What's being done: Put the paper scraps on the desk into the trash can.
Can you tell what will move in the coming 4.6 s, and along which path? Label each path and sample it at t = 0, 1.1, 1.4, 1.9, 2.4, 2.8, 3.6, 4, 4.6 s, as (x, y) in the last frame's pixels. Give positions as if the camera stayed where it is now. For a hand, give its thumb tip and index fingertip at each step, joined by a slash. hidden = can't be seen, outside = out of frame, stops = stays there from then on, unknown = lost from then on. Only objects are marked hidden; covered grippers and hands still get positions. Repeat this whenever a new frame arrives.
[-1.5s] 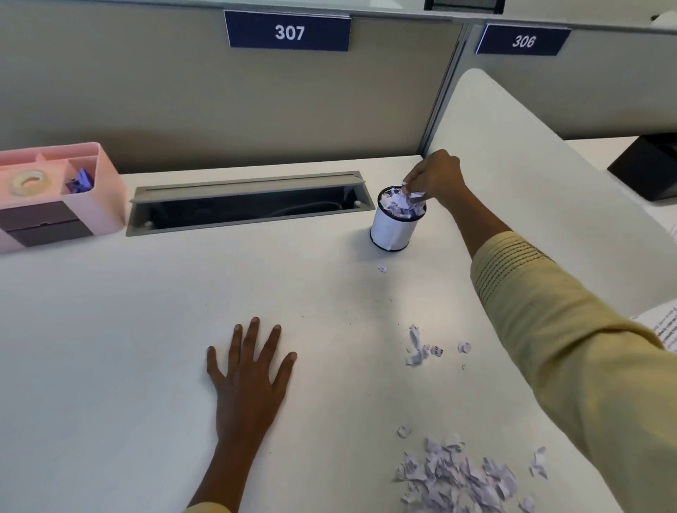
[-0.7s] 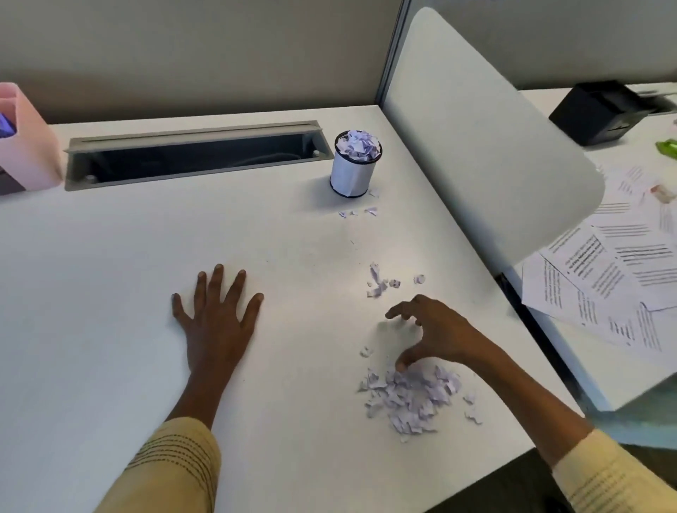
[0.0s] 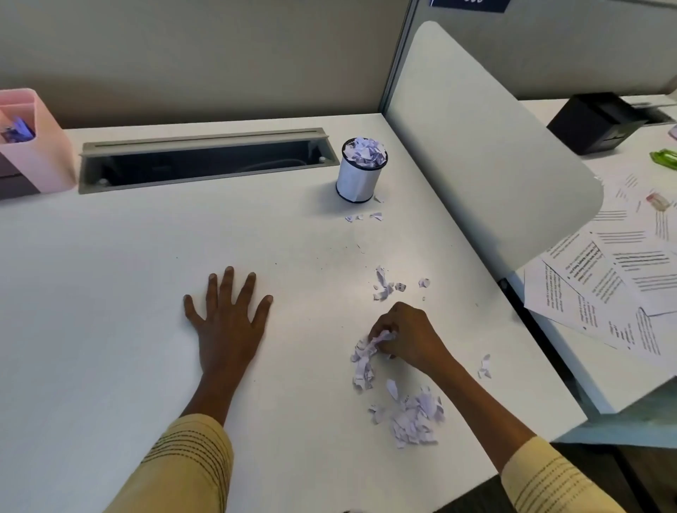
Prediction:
bunch of white paper scraps: (381, 340) (369, 150) (360, 149) hidden hidden hidden hidden hidden hidden
bunch of white paper scraps: (414, 417) (414, 417) (414, 417) (414, 417) (414, 417) (414, 417) (414, 417) (399, 411) (386, 406)
right hand: (377, 349)/(373, 339) (373, 127)/(374, 123) (354, 157)/(362, 164) (352, 140)/(361, 152) (343, 159)/(357, 176) (363, 153)/(365, 156) (473, 357)/(478, 333) (398, 332)/(424, 308) (351, 421)/(389, 348)

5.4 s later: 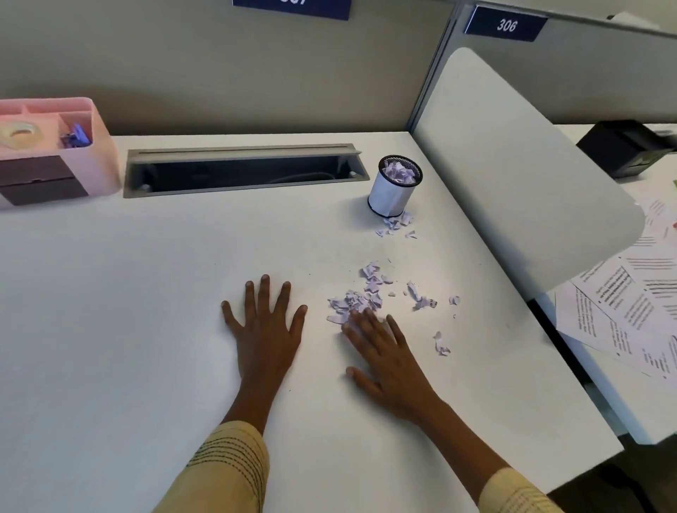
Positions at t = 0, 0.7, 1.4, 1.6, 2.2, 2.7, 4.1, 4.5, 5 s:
bunch of white paper scraps: (358, 305) (364, 278) (413, 182) (405, 167) (400, 170) (400, 170) hidden hidden hidden
bunch of white paper scraps: (396, 223) (396, 223) (396, 223) (396, 223) (402, 221) hidden (395, 167) hidden hidden
bunch of white paper scraps: hidden hidden (365, 262) (365, 262) (365, 262) (365, 262) (365, 262) (367, 260) (375, 279)
left hand: (300, 310)/(283, 288) (299, 309)/(283, 290) (298, 310)/(282, 290) (298, 311)/(282, 290) (300, 309)/(282, 290) (302, 306)/(282, 290) (299, 309)/(281, 292) (321, 280)/(308, 274) (303, 278)/(291, 267)
right hand: (348, 363)/(347, 321) (359, 289)/(358, 264) (411, 196)/(407, 186) (409, 171)/(407, 161) (414, 224)/(412, 213) (376, 244)/(363, 224) (426, 200)/(417, 196) (372, 267)/(369, 250) (376, 275)/(366, 273)

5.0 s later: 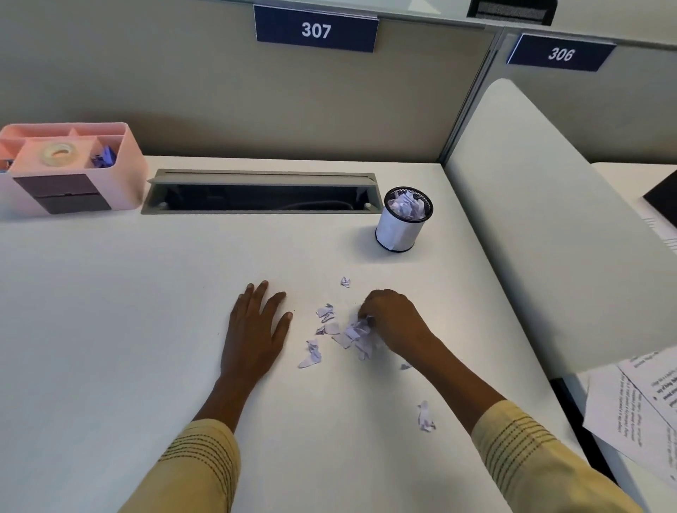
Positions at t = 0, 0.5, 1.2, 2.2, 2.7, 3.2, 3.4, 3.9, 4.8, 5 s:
bunch of white paper scraps: (364, 326) (406, 205) (407, 206) (407, 206) (407, 206) hidden hidden hidden hidden hidden
bunch of white paper scraps: hidden (358, 330) (358, 330) (358, 322) (344, 321) (403, 293) (430, 212) (408, 205) stops
bunch of white paper scraps: hidden hidden hidden hidden hidden (364, 349) (364, 349) (364, 349) (316, 354) (330, 347)
right hand: (368, 321)/(359, 316) (407, 212)/(401, 204) (428, 305)/(439, 300) (357, 326)/(366, 304) (362, 341)/(330, 319) (403, 294)/(399, 292) (425, 218)/(420, 214) (450, 212)/(442, 201) (307, 326)/(318, 302) (303, 360)/(301, 338)

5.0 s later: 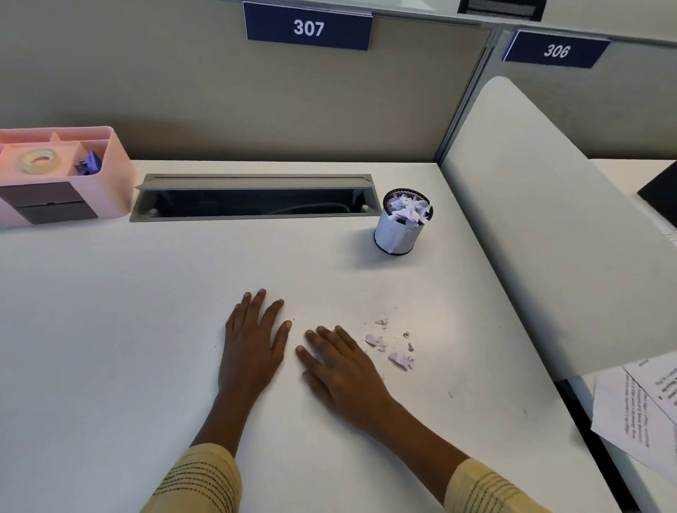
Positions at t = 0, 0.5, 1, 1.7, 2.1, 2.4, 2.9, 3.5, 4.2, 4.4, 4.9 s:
bunch of white paper scraps: (331, 355) (363, 336) (370, 349) (432, 263) (401, 207) (395, 207) (407, 208) stops
pinch of tiny paper bits: hidden hidden hidden (407, 361) (407, 361) (407, 361) (407, 361) (409, 366) (410, 373) (450, 374) (390, 354)
right hand: (304, 371)/(302, 347) (345, 335)/(365, 302) (395, 366)/(359, 335) (430, 267)/(429, 259) (409, 199)/(400, 200) (408, 223)/(400, 215) (418, 201)/(404, 193) (359, 370)/(371, 337) (422, 378)/(407, 375) (455, 382)/(448, 373) (401, 358)/(388, 357)

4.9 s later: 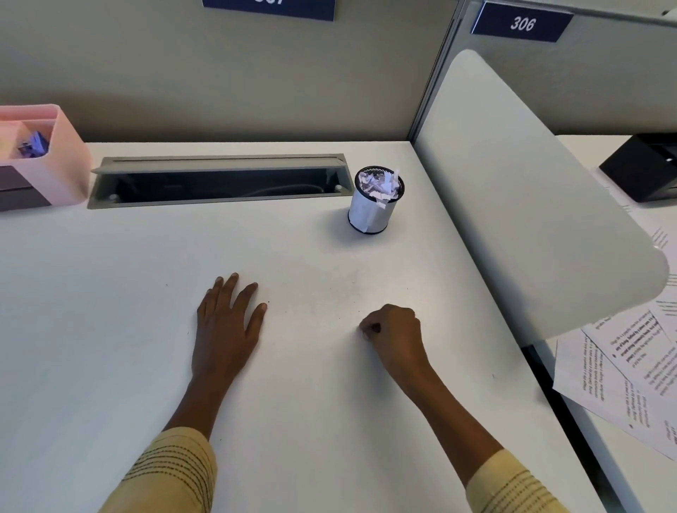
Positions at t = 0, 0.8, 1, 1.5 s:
pinch of tiny paper bits: (366, 330) (379, 177) hidden hidden
right hand: (377, 333)/(364, 333) (386, 184)/(384, 179) (377, 229)/(375, 201) (382, 192)/(378, 191)

